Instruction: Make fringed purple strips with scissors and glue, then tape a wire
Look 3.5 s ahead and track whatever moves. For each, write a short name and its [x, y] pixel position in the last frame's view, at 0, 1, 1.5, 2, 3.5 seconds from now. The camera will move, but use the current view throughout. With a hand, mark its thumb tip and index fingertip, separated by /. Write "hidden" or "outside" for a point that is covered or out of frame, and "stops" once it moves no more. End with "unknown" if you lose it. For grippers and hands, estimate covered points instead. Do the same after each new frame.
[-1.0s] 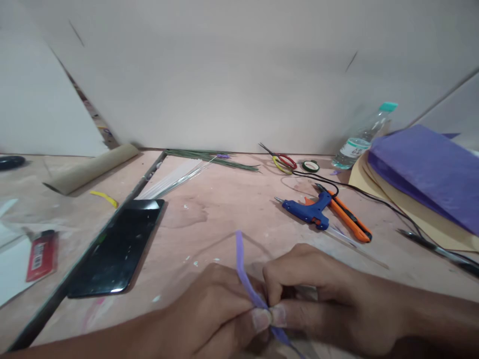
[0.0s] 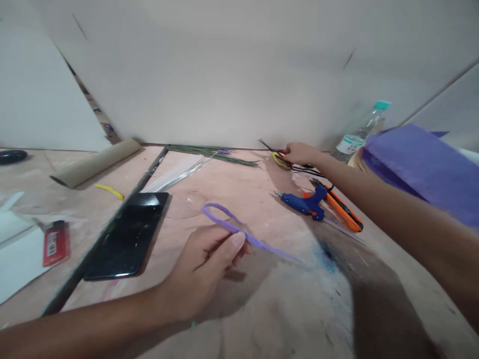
purple paper strip: [243, 234] [231, 260] [221, 279] [217, 291] [220, 278]
red and yellow handled scissors: [278, 156] [284, 196] [294, 261] [287, 263] [284, 261]

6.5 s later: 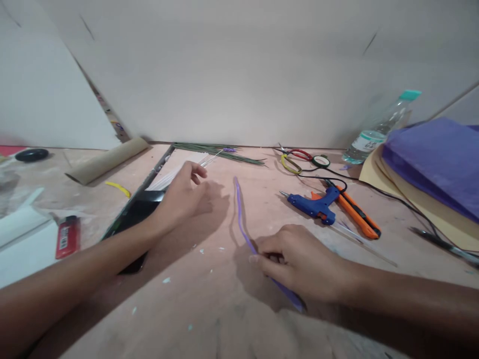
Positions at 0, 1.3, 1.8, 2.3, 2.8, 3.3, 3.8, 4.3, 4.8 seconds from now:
purple paper strip: [253, 249] [238, 244] [243, 250] [243, 249] stops
blue hot glue gun: [314, 206] hidden [315, 264] [300, 261] [300, 258] [306, 255] [303, 253] stops
left hand: [213, 183]/[213, 181] [233, 246]/[244, 254] [247, 254]/[246, 253] [247, 253]/[247, 254] [249, 253]/[247, 253] [255, 252]/[247, 250] stops

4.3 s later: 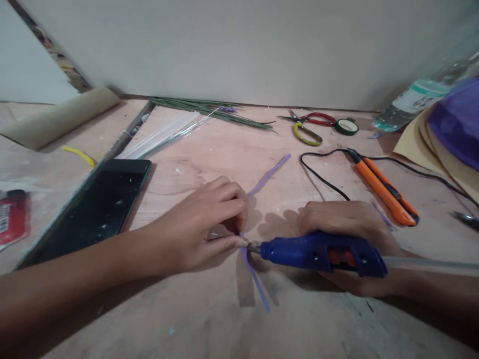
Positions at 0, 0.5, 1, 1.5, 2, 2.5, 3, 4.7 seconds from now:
blue hot glue gun: [322, 254] [322, 251] [322, 251] [324, 251] [324, 252] [326, 254] [331, 258] [431, 263]
right hand: [307, 259]/[307, 249] [306, 258]/[308, 249] [306, 262]/[316, 252] [307, 260]/[319, 251] [308, 261]/[325, 253] [311, 266]/[323, 255] [313, 270]/[320, 255] [413, 239]/[366, 220]

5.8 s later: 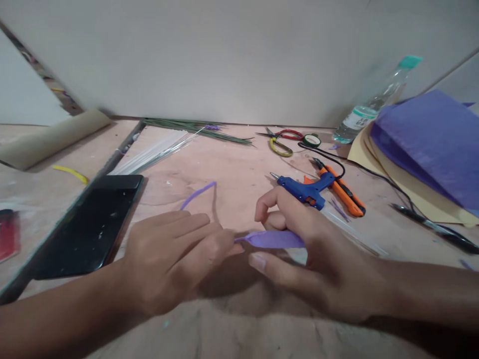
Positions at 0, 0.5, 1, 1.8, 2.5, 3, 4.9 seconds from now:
purple paper strip: [236, 240] [233, 238] [239, 237] [235, 252] [239, 253] [239, 257] [255, 271]
left hand: [228, 244]/[228, 249] [231, 242]/[209, 260] [237, 245]/[232, 243] [248, 254]/[252, 253] [246, 254]/[238, 262] [253, 261]/[255, 257] [243, 265]/[241, 278]
right hand: [254, 254]/[256, 227] [272, 256]/[288, 242] unknown

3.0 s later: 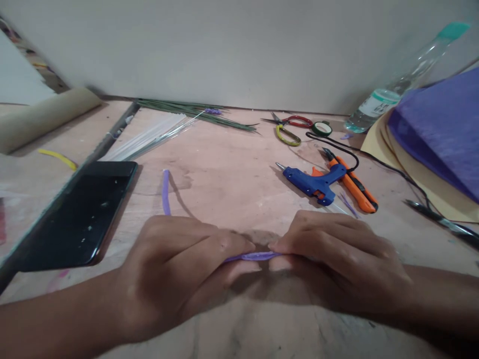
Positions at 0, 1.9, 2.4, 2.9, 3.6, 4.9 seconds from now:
purple paper strip: [239, 257] [257, 275] [255, 272] [256, 269] [252, 258] [261, 270]
left hand: [255, 264]/[258, 259] [244, 267]/[241, 281] [243, 255]/[242, 274] [251, 261]/[232, 281] [244, 257]/[241, 259] [237, 264]/[245, 263]
right hand: [275, 256]/[276, 256] [275, 268]/[271, 283] [268, 276]/[265, 278] [259, 278]/[259, 273] [286, 217]/[285, 200] [273, 271]/[286, 287]

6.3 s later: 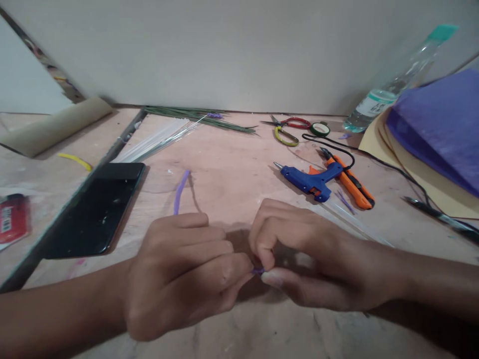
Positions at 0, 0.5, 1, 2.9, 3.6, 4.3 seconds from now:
purple paper strip: [257, 270] [243, 261] [241, 258] [226, 204] stops
blue hot glue gun: [309, 182] [309, 182] [309, 182] hidden [302, 242] [302, 241]
left hand: [242, 256]/[229, 279] [235, 261]/[241, 265] [241, 256]/[246, 265] [238, 229]/[227, 234] [234, 228]/[222, 236] [235, 229]/[222, 237]
right hand: [262, 284]/[276, 282] [323, 152]/[339, 186] [269, 266]/[262, 271] unknown

